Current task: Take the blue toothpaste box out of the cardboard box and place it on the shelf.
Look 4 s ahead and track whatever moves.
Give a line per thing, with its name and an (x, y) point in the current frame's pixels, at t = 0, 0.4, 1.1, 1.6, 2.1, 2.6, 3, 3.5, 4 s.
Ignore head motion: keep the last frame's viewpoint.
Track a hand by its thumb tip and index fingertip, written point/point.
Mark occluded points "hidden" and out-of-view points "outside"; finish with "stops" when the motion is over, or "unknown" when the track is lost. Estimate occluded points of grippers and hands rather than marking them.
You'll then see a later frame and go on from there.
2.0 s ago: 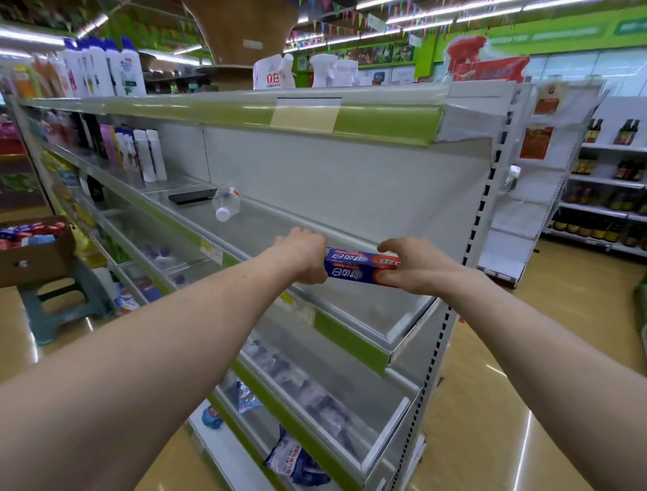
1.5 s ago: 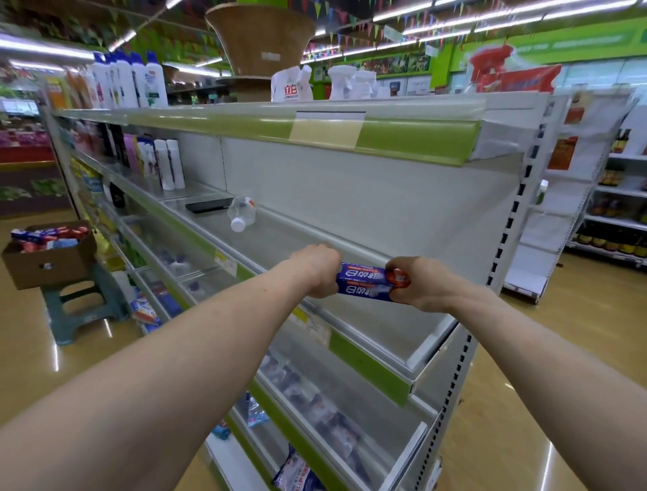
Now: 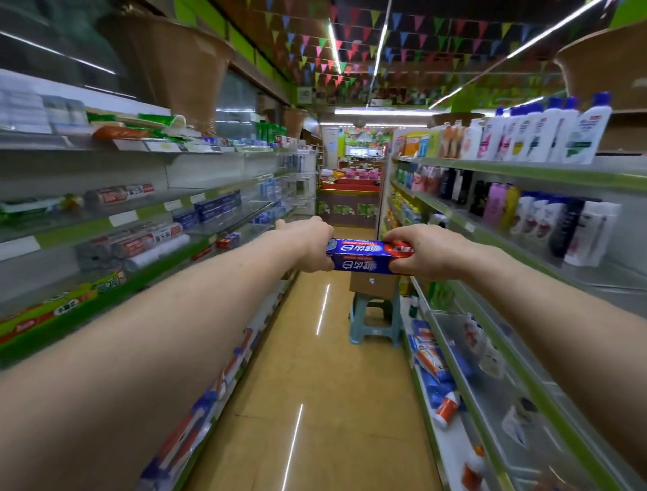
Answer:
red and blue toothpaste box: (364, 256) (334, 218) (321, 191) (312, 182) (315, 173) (309, 172) (303, 167) stops
left hand: (339, 265)/(334, 240) (318, 225)/(313, 207) (310, 195)/(306, 185) (305, 185)/(302, 178) (309, 175)/(306, 170) (303, 173)/(301, 169) (297, 169)/(295, 165) stops
right hand: (383, 261)/(379, 235) (347, 222)/(343, 204) (328, 192)/(327, 182) (319, 183)/(318, 175) (321, 173)/(319, 167) (314, 172)/(313, 166) (307, 167)/(306, 163) stops

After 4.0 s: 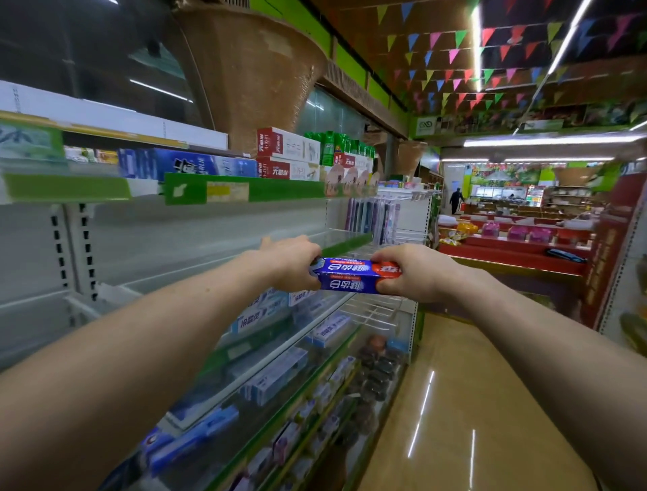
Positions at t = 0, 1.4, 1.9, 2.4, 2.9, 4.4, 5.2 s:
red and blue toothpaste box: (350, 275) (365, 218) (351, 218) (350, 214) (352, 211) (328, 220) (328, 220)
left hand: (327, 284)/(320, 264) (343, 229)/(336, 223) (329, 229)/(320, 224) (324, 219)/(320, 213) (337, 222)/(328, 223) (296, 230)/(287, 222) (291, 228)/(287, 224)
right hand: (370, 284)/(365, 255) (364, 224)/(355, 214) (345, 225)/(336, 216) (332, 224)/(323, 216) (331, 212)/(330, 218) (315, 223)/(313, 220) (315, 225)/(312, 220)

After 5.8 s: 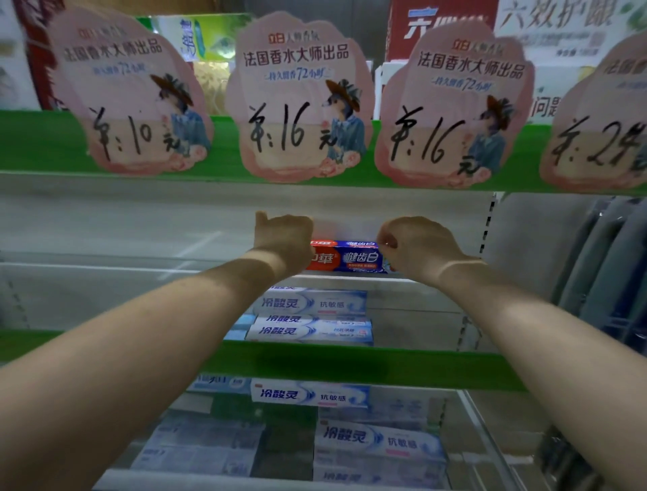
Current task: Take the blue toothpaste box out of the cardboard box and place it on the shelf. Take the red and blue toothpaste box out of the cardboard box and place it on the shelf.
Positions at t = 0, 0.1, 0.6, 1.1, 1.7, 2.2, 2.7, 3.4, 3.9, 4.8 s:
left hand: (307, 238)/(306, 233) (300, 239)/(299, 237) (138, 268)/(148, 273) outside unknown
right hand: (382, 238)/(379, 240) (368, 238)/(365, 246) (207, 270)/(203, 284) outside unknown

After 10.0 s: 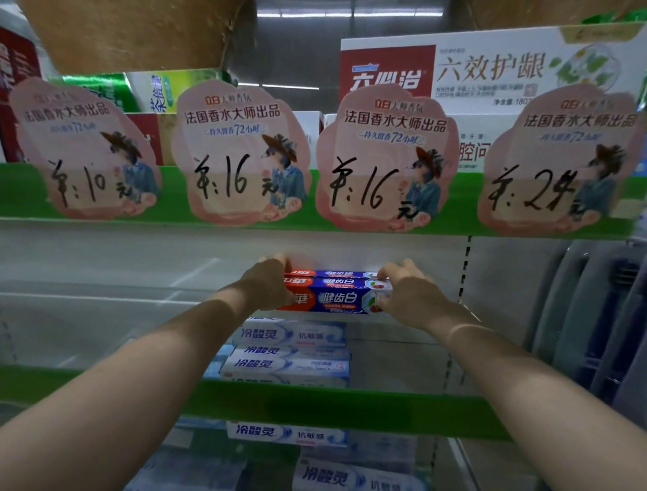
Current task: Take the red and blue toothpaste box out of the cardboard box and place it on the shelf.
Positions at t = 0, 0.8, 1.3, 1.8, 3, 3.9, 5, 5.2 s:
left hand: (295, 298)/(291, 271) (318, 284)/(318, 269) (303, 286)/(299, 269) (48, 358)/(60, 355) unknown
right hand: (379, 294)/(379, 275) (351, 285)/(350, 269) (329, 278)/(324, 272) (120, 345)/(109, 358) unknown

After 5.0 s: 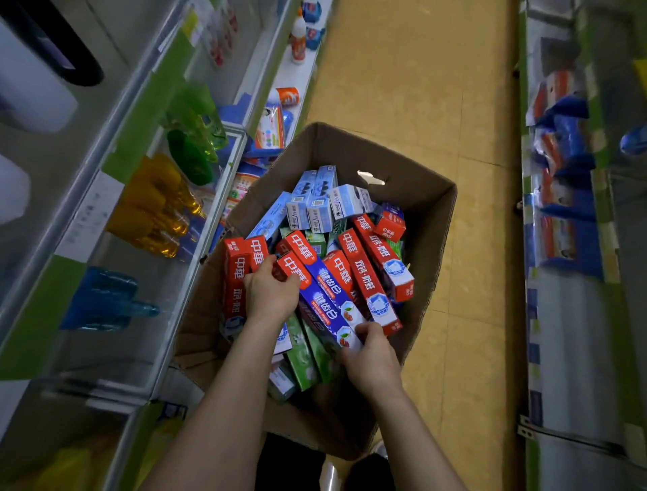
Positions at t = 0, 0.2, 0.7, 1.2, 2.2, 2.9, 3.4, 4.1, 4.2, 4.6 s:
red and blue toothpaste box: (319, 302) (322, 300) (349, 252) outside hidden hidden hidden hidden hidden hidden
left hand: (300, 271)/(282, 257) (298, 265)/(286, 256) (310, 213)/(283, 208) (646, 91)/(556, 82) unknown
right hand: (343, 343)/(358, 328) (348, 335)/(360, 321) (397, 281)/(410, 261) outside unknown

